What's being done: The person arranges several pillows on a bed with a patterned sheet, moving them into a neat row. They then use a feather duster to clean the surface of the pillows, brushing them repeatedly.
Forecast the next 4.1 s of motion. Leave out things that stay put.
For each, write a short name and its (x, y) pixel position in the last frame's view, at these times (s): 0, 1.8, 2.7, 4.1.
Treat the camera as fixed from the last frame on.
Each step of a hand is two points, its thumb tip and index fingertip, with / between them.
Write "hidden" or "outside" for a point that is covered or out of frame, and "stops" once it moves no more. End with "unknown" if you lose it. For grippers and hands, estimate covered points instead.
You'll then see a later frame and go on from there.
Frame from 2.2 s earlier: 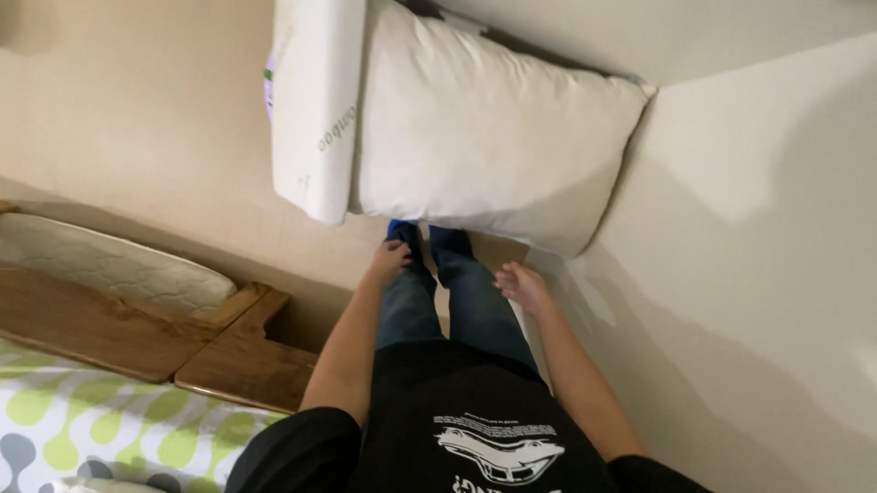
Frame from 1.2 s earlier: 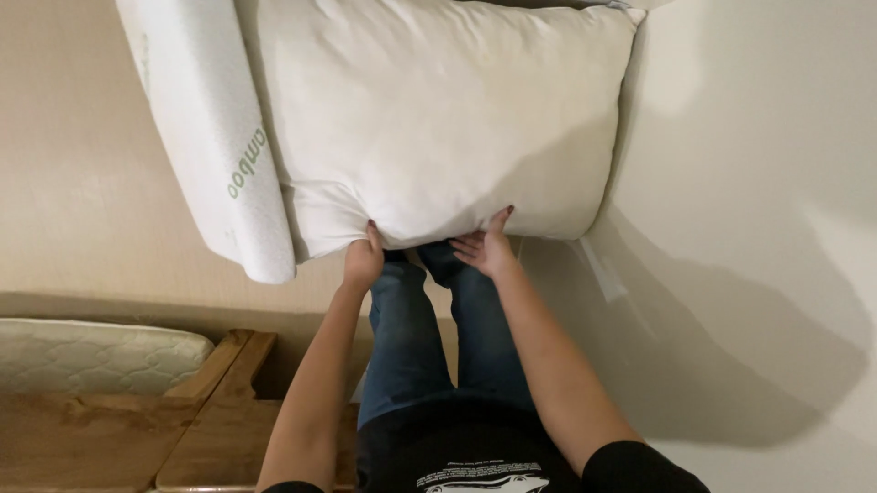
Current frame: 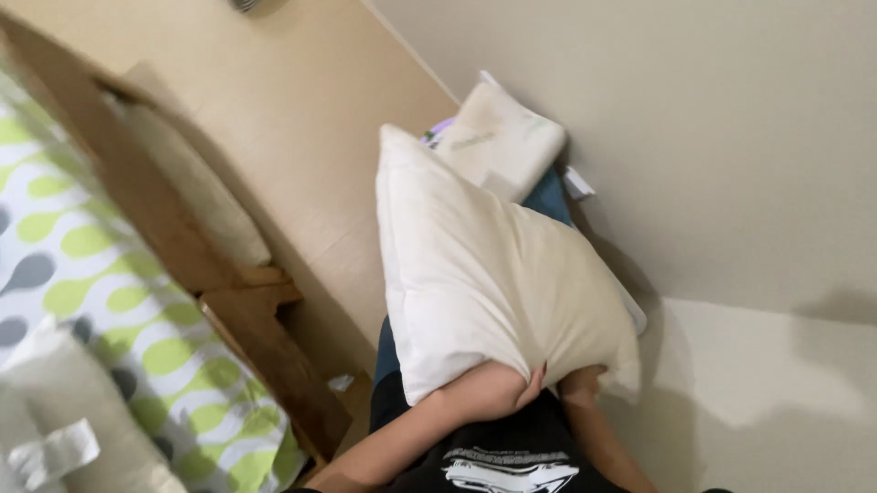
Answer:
cream pillow: (493, 274) outside outside outside
left hand: (542, 380)/(515, 394) (2, 335)/(10, 331) outside outside
right hand: (625, 352)/(604, 362) outside (28, 172)/(37, 174) outside

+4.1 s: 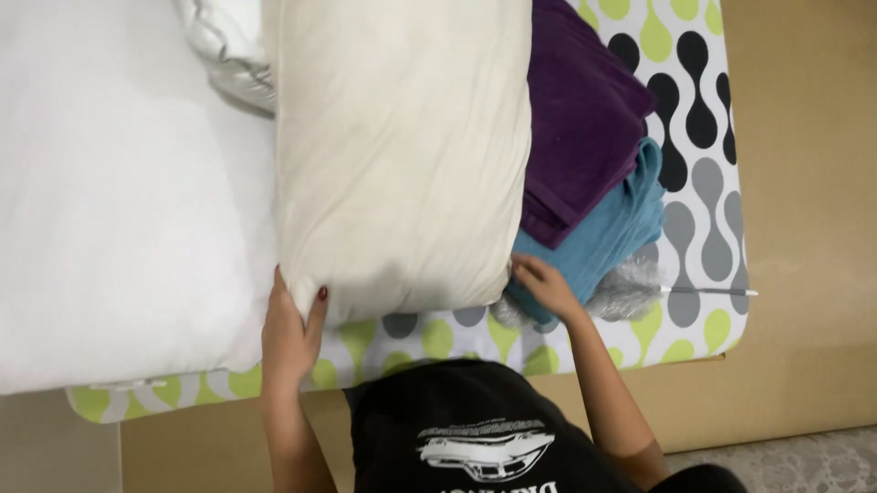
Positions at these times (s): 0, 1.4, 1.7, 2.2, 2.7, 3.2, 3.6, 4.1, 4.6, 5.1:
cream pillow: (401, 144) (527, 176) (634, 238) (577, 229) (573, 244) (579, 228) (581, 225) (561, 226) (534, 215) (534, 215)
green and grey patterned pillowcase: hidden hidden hidden (403, 194) (403, 194) (410, 182) (339, 167) (349, 218) (411, 245) (343, 292)
left hand: (322, 290)/(285, 265) (479, 246)/(473, 176) (449, 120)/(459, 77) (340, 224)/(356, 221) (377, 222)/(395, 221) (392, 193)/(411, 187) (356, 221)/(370, 217) (313, 242)/(336, 212) (368, 264)/(387, 250) (323, 329)/(333, 332)
right hand: (517, 269)/(510, 258) (649, 305)/(627, 295) (688, 371)/(714, 359) (589, 350)/(563, 340) (511, 374)/(496, 399) (514, 364)/(506, 384) (486, 359)/(477, 374) (380, 367)/(379, 384) (472, 365)/(465, 367) (473, 388)/(470, 390)

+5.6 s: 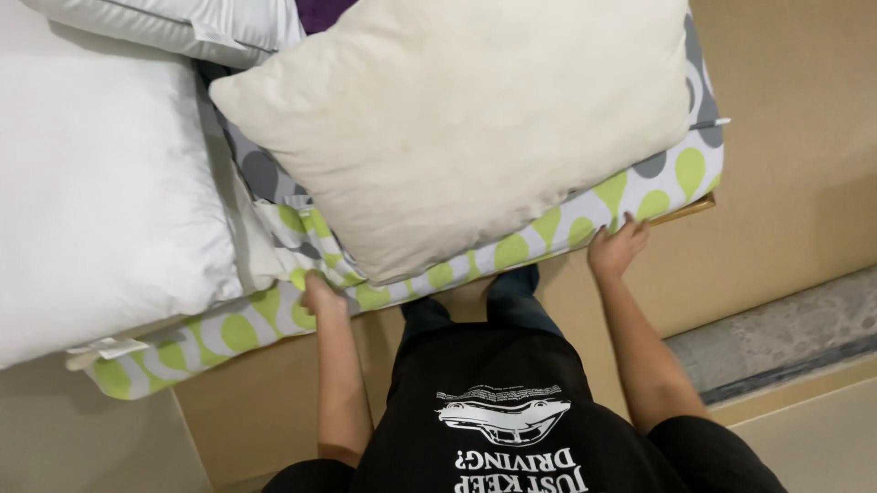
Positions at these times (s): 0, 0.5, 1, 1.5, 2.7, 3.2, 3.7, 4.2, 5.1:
grey feather duster: (707, 125) (719, 113) (585, 208) (873, 132) (442, 149) (517, 116) (548, 98) (387, 279) (450, 252)
left hand: (310, 268)/(313, 276) (526, 158)/(447, 122) (482, 129)/(396, 96) (459, 127)/(380, 85) (360, 242)/(333, 230) (352, 262)/(314, 250) (343, 255)/(308, 244) (300, 129)/(260, 103) (375, 31)/(381, 33)
right hand: (605, 229)/(630, 213) (657, 144)/(681, 105) (657, 241)/(655, 228) (841, 278)/(849, 285) (492, 266)/(493, 255) (523, 241)/(521, 225) (539, 230)/(544, 206) (514, 336)/(509, 324) (555, 236)/(553, 228)

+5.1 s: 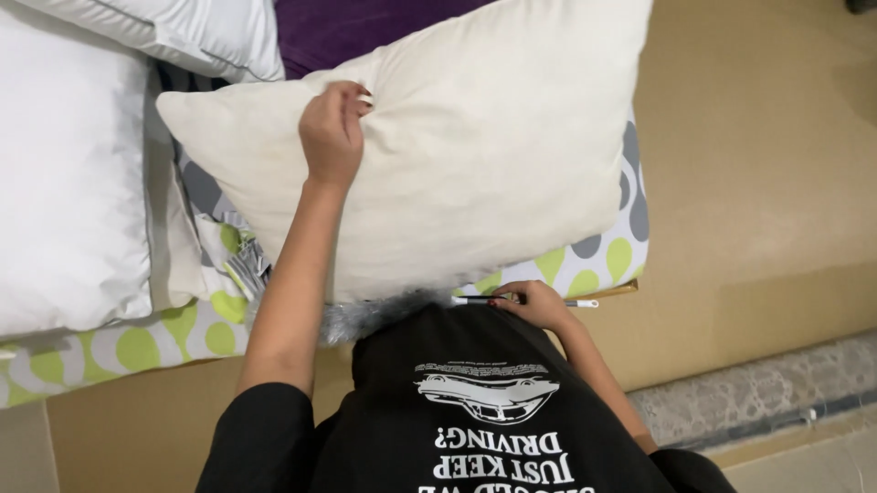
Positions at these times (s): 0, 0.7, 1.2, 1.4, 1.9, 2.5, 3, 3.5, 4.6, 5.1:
cream pillow: (438, 164) (441, 165) (441, 165) (441, 165) (441, 165) (413, 145) (411, 159) (422, 150) (424, 158) (411, 155)
grey feather duster: (391, 308) (379, 260) (540, 172) (292, 277) (653, 257) (318, 223) (596, 281) (522, 262) (574, 268) (574, 268)
left hand: (352, 90)/(358, 92) (137, 289)/(161, 286) (298, 250)/(272, 242) (290, 259)/(270, 246) (300, 275)/(304, 276) (234, 242)/(272, 223) (235, 240)/(267, 227) (244, 243)/(278, 232) (274, 263)/(294, 250) (284, 277)/(293, 261)
right hand: (495, 303)/(495, 295) (546, 273)/(543, 264) (507, 284)/(506, 288) (414, 376)/(414, 380) (573, 329)/(554, 335) (446, 350)/(449, 347) (534, 347)/(520, 352) (445, 274)/(446, 273) (489, 205)/(552, 181) (538, 195)/(537, 197)

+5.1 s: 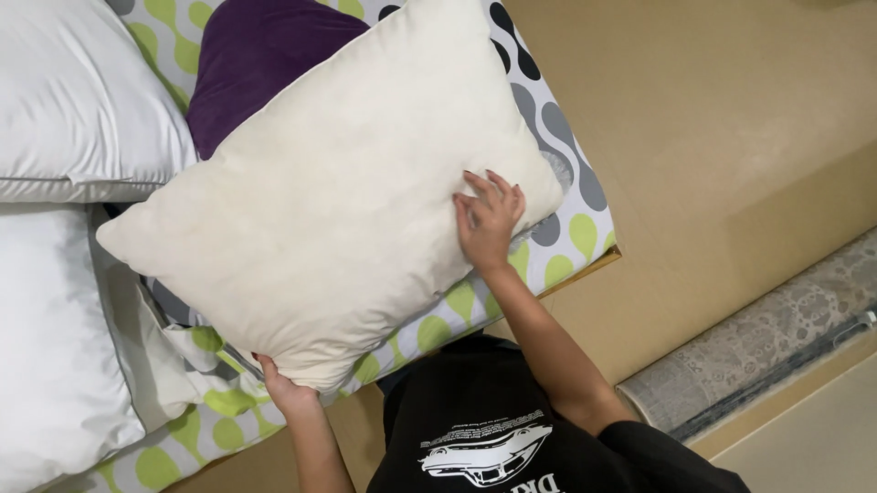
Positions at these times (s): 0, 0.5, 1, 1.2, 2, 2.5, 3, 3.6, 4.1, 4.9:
cream pillow: (349, 199) (348, 201) (345, 210) (339, 219) (333, 219) (325, 215) (341, 208) (338, 227) (332, 225) (321, 164)
grey feather duster: (551, 175) (551, 175) (551, 175) (551, 175) (551, 175) (551, 175) (551, 175) (551, 175) (545, 284) (462, 174)
left hand: (260, 351)/(268, 333) (260, 353)/(271, 333) (230, 349)/(246, 324) (231, 347)/(248, 324) (231, 347)/(255, 321) (228, 361)/(252, 352) (225, 361)/(242, 341) (250, 361)/(273, 338) (300, 341)/(275, 333) (160, 259)/(198, 236)
right hand: (455, 201)/(455, 203) (651, 275)/(659, 268) (545, 289)/(538, 283) (493, 271)/(501, 252) (443, 249)/(469, 226) (456, 220)/(459, 220) (552, 223)/(545, 223) (469, 292)/(465, 288) (515, 295)/(515, 298) (522, 263)/(527, 251)

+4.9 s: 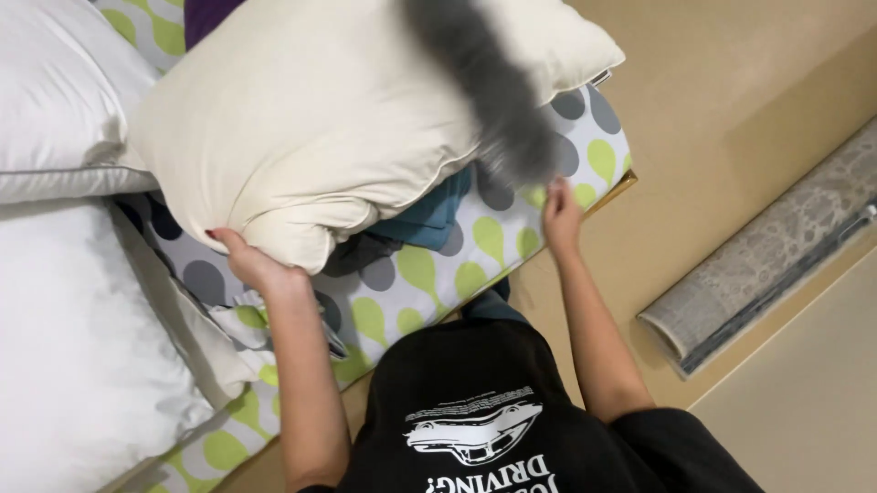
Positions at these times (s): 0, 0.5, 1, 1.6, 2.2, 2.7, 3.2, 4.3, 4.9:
cream pillow: (349, 110) (373, 126) (357, 164) stops
grey feather duster: (493, 96) (374, 147) (340, 129) (132, 251) (91, 316) (283, 175) (412, 57) (563, 94) (594, 261)
left hand: (210, 227)/(237, 204) (266, 312)/(275, 308) (352, 348)/(359, 339) (331, 363)/(356, 351) (236, 314)/(256, 317) (344, 223)/(285, 223) (344, 223)/(295, 216) (332, 238)/(286, 226) (319, 269)/(288, 243)
right hand: (553, 190)/(555, 178) (478, 242)/(472, 224) (456, 186)/(453, 173) (371, 261)/(369, 244) (419, 299)/(411, 295) (420, 244)/(428, 250) (513, 128)/(509, 120) (562, 172)/(558, 195) (603, 299)/(602, 306)

